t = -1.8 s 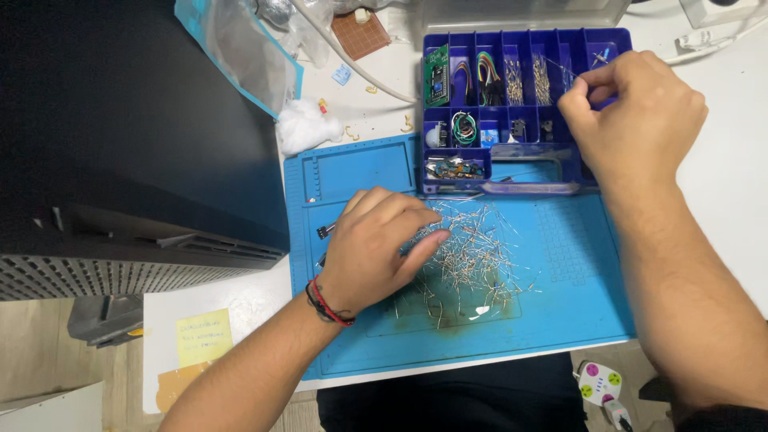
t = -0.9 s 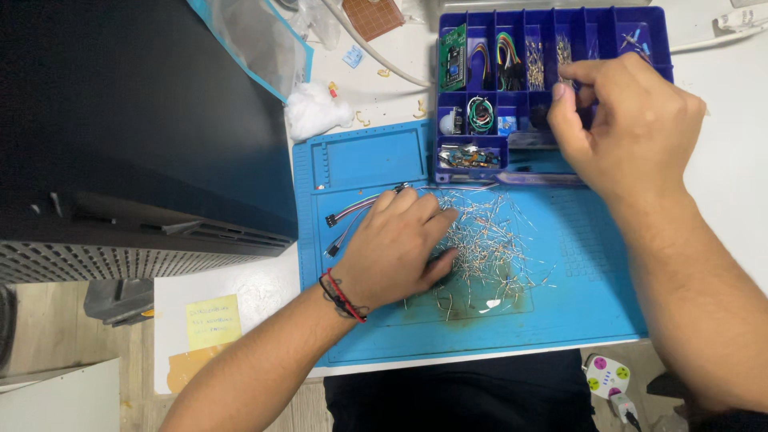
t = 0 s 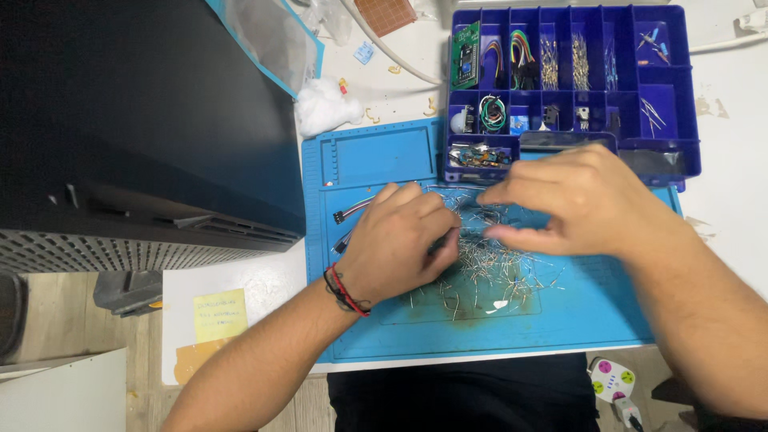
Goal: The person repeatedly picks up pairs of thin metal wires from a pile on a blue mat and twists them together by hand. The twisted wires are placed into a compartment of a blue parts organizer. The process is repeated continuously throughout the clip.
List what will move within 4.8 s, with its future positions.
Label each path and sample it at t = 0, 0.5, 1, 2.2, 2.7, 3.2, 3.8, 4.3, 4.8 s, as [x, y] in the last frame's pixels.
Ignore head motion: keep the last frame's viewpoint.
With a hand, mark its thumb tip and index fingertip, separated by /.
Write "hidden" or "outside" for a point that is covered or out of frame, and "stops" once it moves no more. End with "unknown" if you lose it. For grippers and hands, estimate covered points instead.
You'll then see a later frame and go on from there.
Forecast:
thin wire resistor: hidden [469, 224] [493, 200] [468, 214] stops
left hand: [455, 232]/[450, 234] [462, 227]/[463, 229] [464, 232]/[474, 222] [462, 222]/[465, 212] [462, 219]/[468, 209] [459, 216]/[465, 215] [461, 221]/[467, 214] stops
right hand: [484, 231]/[487, 202] [477, 226]/[479, 216] [491, 188]/[493, 193] [467, 204]/[474, 211] [468, 207]/[476, 213] [472, 206]/[472, 213] [470, 211]/[475, 215] stops

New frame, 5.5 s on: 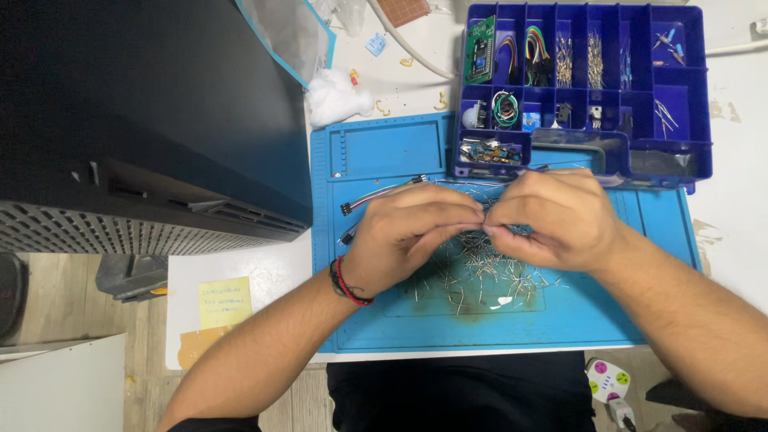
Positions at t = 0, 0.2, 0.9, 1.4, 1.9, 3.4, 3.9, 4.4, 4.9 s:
left hand: [472, 220]/[486, 219] [475, 222]/[487, 218] [475, 225]/[484, 226] [479, 227]/[472, 225] [478, 229]/[468, 232] [466, 229]/[478, 220] stops

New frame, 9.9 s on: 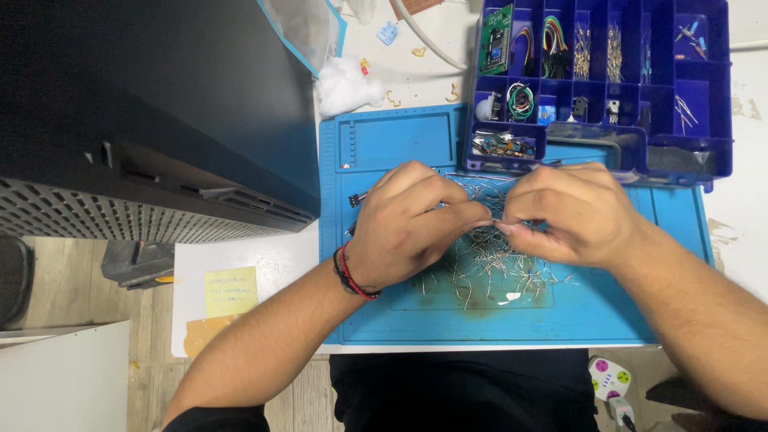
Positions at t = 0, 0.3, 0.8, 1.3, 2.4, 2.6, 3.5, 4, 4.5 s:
thin wire resistor: [496, 221] [496, 217] [499, 218] [498, 216] [494, 217] [494, 218] [502, 210] [625, 76] hidden
left hand: [474, 213]/[485, 212] [476, 215]/[484, 211] [484, 221]/[485, 213] [482, 220]/[485, 213] [481, 217]/[482, 209] [484, 218]/[485, 209] [465, 197]/[484, 204] [479, 196]/[474, 173] [453, 221]/[476, 207]
right hand: [500, 222]/[508, 214] [498, 222]/[514, 213] [500, 216]/[516, 212] [498, 211]/[516, 216] [500, 218]/[505, 211] [499, 218]/[506, 213] [508, 212]/[512, 209] [642, 74]/[646, 84] [638, 63]/[643, 37]

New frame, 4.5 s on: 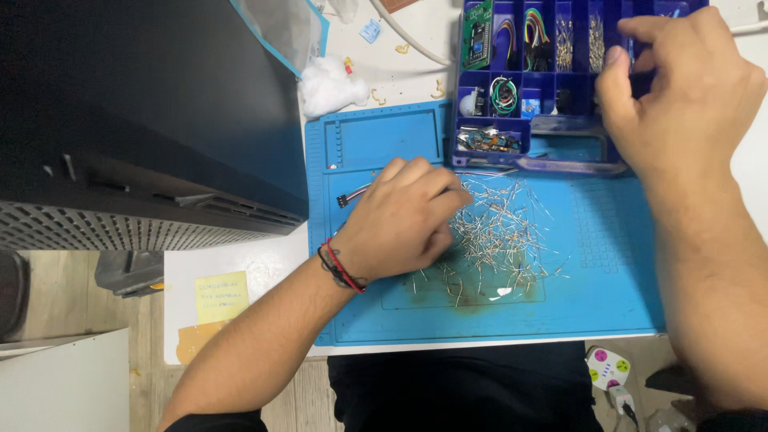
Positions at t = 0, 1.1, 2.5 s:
left hand: [440, 220]/[462, 204] [465, 219]/[460, 218] [458, 188]/[458, 182]
right hand: [619, 54]/[622, 28] [506, 170]/[506, 158] [486, 205]/[495, 199]

